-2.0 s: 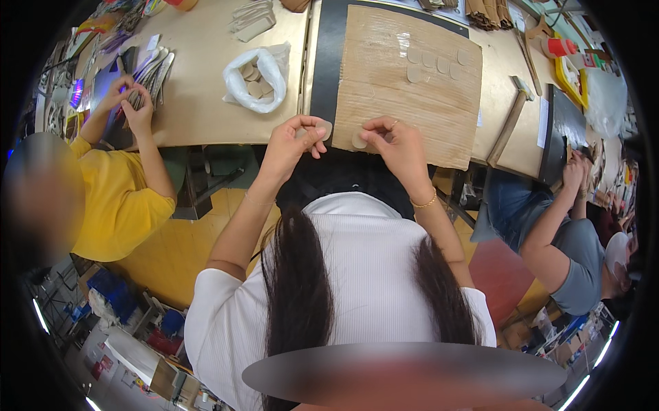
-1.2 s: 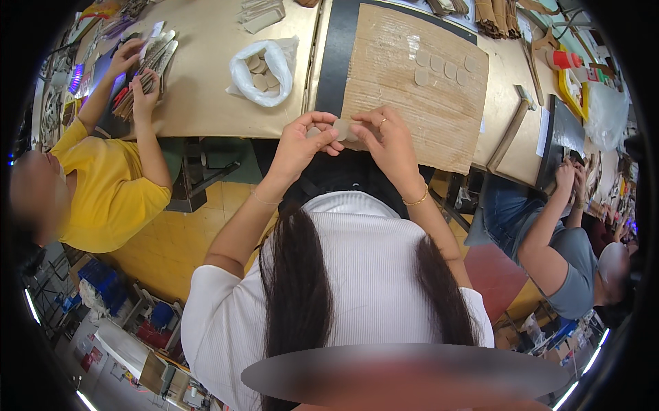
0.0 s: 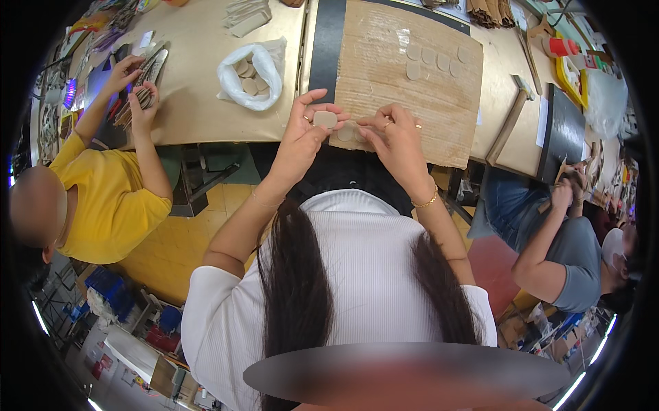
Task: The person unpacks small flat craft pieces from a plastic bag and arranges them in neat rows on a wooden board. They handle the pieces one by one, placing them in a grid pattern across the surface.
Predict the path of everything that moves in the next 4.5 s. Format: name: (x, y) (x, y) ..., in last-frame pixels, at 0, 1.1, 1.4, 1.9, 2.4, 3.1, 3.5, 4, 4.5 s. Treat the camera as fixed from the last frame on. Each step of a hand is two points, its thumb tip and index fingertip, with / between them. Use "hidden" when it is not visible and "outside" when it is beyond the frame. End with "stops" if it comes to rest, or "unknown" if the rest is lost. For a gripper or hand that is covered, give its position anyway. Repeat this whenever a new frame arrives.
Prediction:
beige oval piece: hidden hidden (351, 144) (357, 154) (382, 141) (378, 136) stops
left hand: (332, 127)/(322, 87) (346, 153)/(343, 100) (348, 151)/(353, 106) (355, 159)/(369, 130) (344, 137)/(344, 130) (342, 132)/(336, 119) (308, 108)/(305, 101) (264, 93)/(258, 81) (269, 89)/(262, 78)
right hand: (363, 134)/(362, 123) (355, 158)/(354, 141) (357, 157)/(358, 140) (364, 159)/(369, 152) (386, 141)/(391, 136) (378, 139)/(379, 127) (386, 135)/(391, 139) (398, 141)/(408, 143) (406, 136)/(421, 133)

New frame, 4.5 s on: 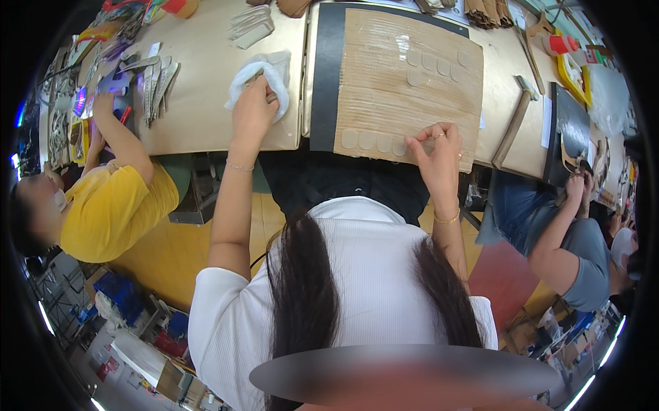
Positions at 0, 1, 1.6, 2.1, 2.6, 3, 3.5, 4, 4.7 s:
beige oval piece: hidden hidden (374, 109) (346, 121) hidden hidden hidden hidden (346, 119)
beige oval piece: hidden hidden hidden (318, 123) (330, 128) (347, 131) (347, 134) (345, 136) (366, 122)
left hand: (274, 99)/(268, 88) (290, 99)/(284, 98) (316, 107)/(319, 100) (310, 121)/(318, 109) (324, 126)/(323, 113) (328, 122)/(330, 114) (336, 133)/(346, 109) (341, 146)/(345, 121) (327, 127)/(320, 128)
right hand: (410, 141)/(424, 139) (425, 98)/(430, 91) (373, 112)/(372, 102) (350, 114)/(350, 107) (343, 122)/(338, 108) (351, 124)/(344, 110) (357, 128)/(352, 126) (352, 142)/(351, 126) (372, 117)/(373, 114)

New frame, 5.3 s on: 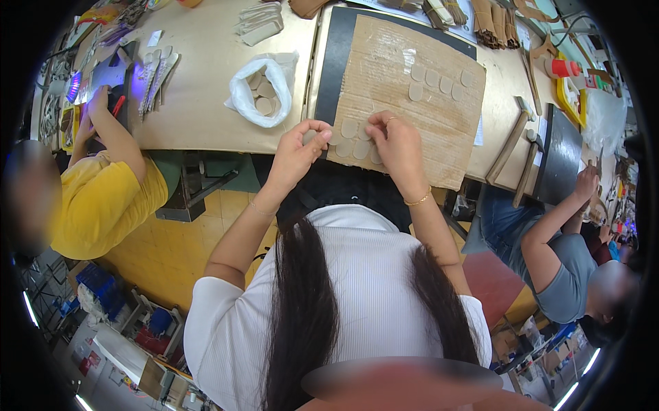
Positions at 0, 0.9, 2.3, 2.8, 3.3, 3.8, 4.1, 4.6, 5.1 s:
beige oval piece: hidden hidden (357, 148) (394, 138) stops
left hand: (330, 132)/(329, 132) (337, 129)/(341, 118) (347, 144)/(357, 136) (341, 133)/(341, 133) (349, 140)/(347, 136) (361, 141)/(362, 129) (360, 147)/(359, 138) (364, 148)/(365, 140) (368, 158)/(371, 145)
right hand: (371, 127)/(374, 121) (384, 130)/(383, 125) (365, 148)/(370, 141) (398, 139)/(402, 128) (401, 139)/(402, 130) (406, 155)/(405, 150) (411, 163)/(411, 158) (413, 160)/(413, 153) (381, 167)/(379, 144)

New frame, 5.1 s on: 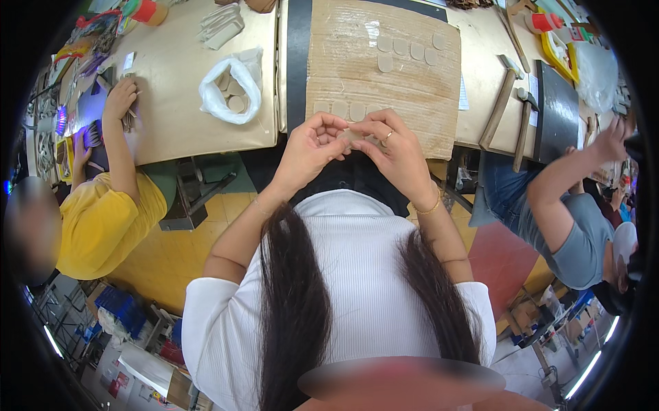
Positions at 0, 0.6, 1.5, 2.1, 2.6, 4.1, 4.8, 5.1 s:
beige oval piece: (348, 135) (346, 147) (353, 148) (395, 125) (389, 117) stops
left hand: (345, 138)/(347, 124) (346, 147)/(353, 135) (349, 151)/(360, 136) (342, 132)/(338, 130) (338, 131)/(336, 125) (234, 89)/(227, 68) (224, 71)/(223, 61) (217, 73)/(218, 67)
right hand: (360, 145)/(353, 122) (360, 154)/(360, 145) (360, 156)/(363, 150) (401, 119)/(404, 115) (394, 115)/(397, 105) (409, 117)/(409, 111) (409, 119)/(413, 114) (415, 116)/(418, 111)

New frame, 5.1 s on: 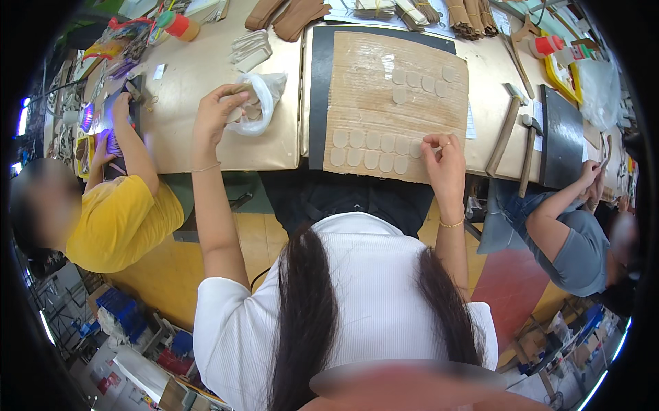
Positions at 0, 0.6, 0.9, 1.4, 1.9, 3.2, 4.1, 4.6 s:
beige oval piece: hidden hidden (377, 147) (390, 141) (378, 146) (412, 167) stops
handful of beige oval pieces: (245, 95) (344, 159) (353, 163) (356, 157) (359, 163) (350, 166) (362, 168) (364, 169)
left hand: (245, 95)/(246, 90) (366, 147)/(368, 146) (366, 143)/(375, 149) (355, 128)/(373, 139) (364, 134)/(378, 147) (360, 143)/(362, 150) (370, 147)/(382, 149) (378, 159)/(381, 153)
right hand: (426, 145)/(429, 140) (369, 151)/(368, 132) (378, 152)/(374, 135) (389, 141)/(386, 122) (382, 149)/(378, 130) (418, 163)/(422, 155) (422, 155)/(424, 161) (433, 149)/(433, 146)

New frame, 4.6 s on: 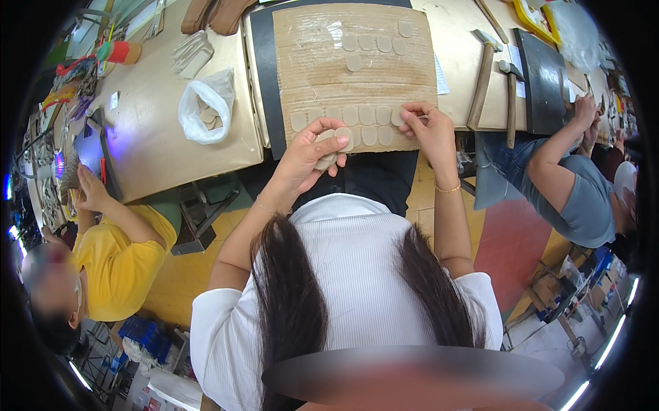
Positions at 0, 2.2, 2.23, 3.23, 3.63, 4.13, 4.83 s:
beige oval piece: hidden (356, 166) (356, 167) (400, 136) stops
beige oval piece: hidden hidden hidden hidden (358, 146) (414, 117) (413, 117)
left hand: (343, 136)/(346, 127) (354, 164)/(352, 156) (354, 166)/(352, 157) (346, 144)/(346, 139) (351, 143)/(350, 135) (348, 141)/(356, 124) (335, 125)/(344, 132)
right hand: (405, 113)/(404, 109) (357, 157)/(351, 147) (360, 157)/(353, 149) (404, 131)/(410, 125) (368, 145)/(368, 138) (419, 114)/(421, 113) (420, 114)/(421, 108)

